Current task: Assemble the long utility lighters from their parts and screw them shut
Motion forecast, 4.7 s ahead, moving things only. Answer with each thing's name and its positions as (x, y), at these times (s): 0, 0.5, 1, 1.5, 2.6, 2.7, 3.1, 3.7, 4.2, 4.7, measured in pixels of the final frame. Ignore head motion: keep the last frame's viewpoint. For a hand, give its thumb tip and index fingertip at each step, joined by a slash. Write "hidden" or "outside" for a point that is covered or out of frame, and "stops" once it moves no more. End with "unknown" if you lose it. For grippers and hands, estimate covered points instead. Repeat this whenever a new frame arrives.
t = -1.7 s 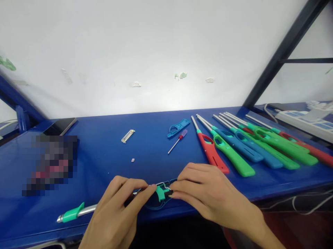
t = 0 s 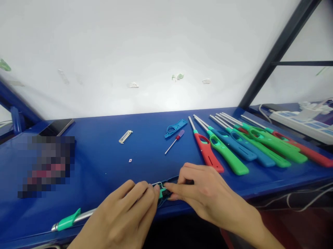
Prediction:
open blue utility lighter with metal barrel and green trigger: (159, 193) (154, 190) (153, 189) (153, 189) (151, 190) (149, 190) (146, 194) stops
clear lighter fuel tank: (125, 136) (125, 136) (125, 136) (125, 136) (125, 136) (125, 136) (124, 137) (138, 124) (169, 158) (173, 160)
small white plastic lever: (130, 160) (130, 160) (130, 160) (130, 160) (130, 160) (130, 160) (130, 160) (130, 159) (139, 160) (154, 160)
left hand: (148, 207)/(160, 198) (128, 196)/(147, 179) (130, 191)/(144, 190) (125, 193)/(144, 192) (131, 203)/(145, 192) (128, 203)/(143, 195) (115, 167)/(127, 167) (119, 158)/(126, 163) (121, 157)/(126, 164) (154, 154)/(153, 164)
right hand: (170, 192)/(164, 189) (170, 195)/(164, 188) (170, 195)/(157, 181) (171, 195)/(158, 186) (172, 197)/(160, 185) (172, 187)/(160, 180) (143, 137)/(127, 135) (141, 126)/(134, 122) (161, 165)/(162, 161) (165, 160)/(163, 158)

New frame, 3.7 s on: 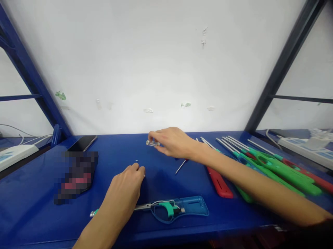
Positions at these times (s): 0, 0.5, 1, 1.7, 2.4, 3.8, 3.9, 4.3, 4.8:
clear lighter fuel tank: (154, 144) (183, 176) (186, 178) (188, 177) (190, 178) (193, 183) (191, 185) (192, 191) (191, 193)
small white plastic lever: (145, 176) (155, 176) (171, 177) (173, 173) (175, 174) (178, 180) (176, 180) (174, 183) (173, 187)
left hand: (136, 173)/(141, 179) (138, 173)/(141, 180) (172, 171)/(169, 181) (174, 171)/(174, 174) (175, 172)/(174, 173) (167, 180)/(176, 186) (166, 180)/(174, 188) (164, 183)/(172, 194) (162, 185)/(171, 201)
right hand: (157, 146)/(151, 142) (177, 181)/(178, 178) (181, 177)/(178, 176) (182, 177)/(178, 175) (184, 178)/(177, 178) (189, 173)/(177, 179) (185, 176)/(176, 180) (180, 187)/(172, 184) (179, 189)/(172, 190)

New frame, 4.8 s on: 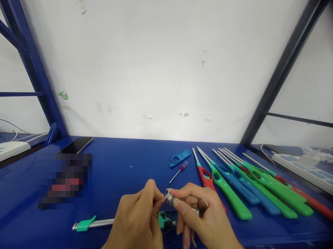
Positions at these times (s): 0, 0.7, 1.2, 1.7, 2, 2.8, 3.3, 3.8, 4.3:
clear lighter fuel tank: (183, 205) (189, 185) (190, 202) (186, 224) (184, 240) (183, 242) (182, 240) (184, 226) (183, 194)
small white plastic lever: (166, 197) (176, 183) (184, 214) (188, 245) outside outside outside (184, 247) (173, 198)
left hand: (154, 194)/(163, 212) (160, 192)/(168, 196) (147, 207)/(156, 218) (148, 219)/(156, 230) (139, 219)/(154, 231) (141, 221)/(158, 219) (137, 225)/(159, 209) (150, 203)/(159, 209) (156, 201)/(158, 210)
right hand: (172, 200)/(165, 201) (187, 180)/(177, 180) (176, 199)/(188, 204) (176, 210)/(179, 224) (172, 210)/(177, 226) (170, 211)/(173, 224) (170, 207)/(172, 222) (176, 201)/(179, 220) (178, 196)/(177, 196)

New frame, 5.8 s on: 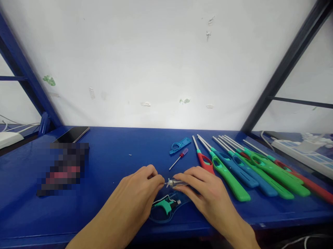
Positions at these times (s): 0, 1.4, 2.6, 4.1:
left hand: (156, 182)/(162, 192) (159, 182)/(162, 191) (158, 181)/(163, 190) (160, 188)/(164, 196)

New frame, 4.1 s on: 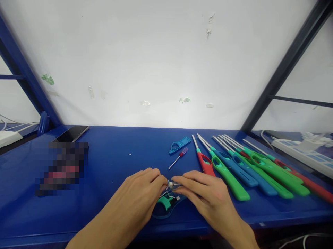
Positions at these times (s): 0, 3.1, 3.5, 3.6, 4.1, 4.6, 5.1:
open blue utility lighter with metal barrel and green trigger: (163, 201) hidden (154, 196) (154, 196) (154, 194) (157, 195) (157, 197)
clear lighter fuel tank: (180, 185) (180, 192) (180, 195) (179, 196) (180, 196) (180, 200) (180, 201)
small white plastic lever: (168, 187) (168, 194) (168, 197) (167, 197) hidden hidden hidden
right hand: (178, 187)/(172, 179) (184, 193)/(169, 191) (185, 195)/(172, 197) (184, 195)/(172, 198) (184, 197)/(174, 202) (183, 205)/(171, 201) (183, 203)/(169, 198)

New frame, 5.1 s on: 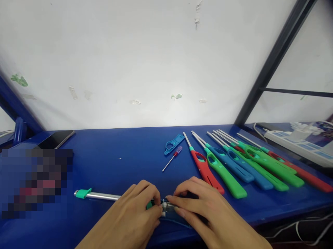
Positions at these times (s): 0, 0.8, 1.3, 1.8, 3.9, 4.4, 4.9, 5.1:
clear lighter fuel tank: (174, 207) (174, 208) (175, 208) (174, 205) (173, 203) (173, 203) (173, 199) (173, 198)
left hand: (148, 214)/(160, 226) (149, 215)/(165, 224) (154, 209)/(163, 228) (149, 209)/(161, 223) unknown
right hand: (177, 209)/(161, 205) (183, 202)/(182, 216) (179, 206)/(179, 209) (178, 199)/(178, 206) (175, 218)/(169, 209) (175, 217)/(168, 207) (176, 210)/(169, 201) (177, 208)/(168, 203)

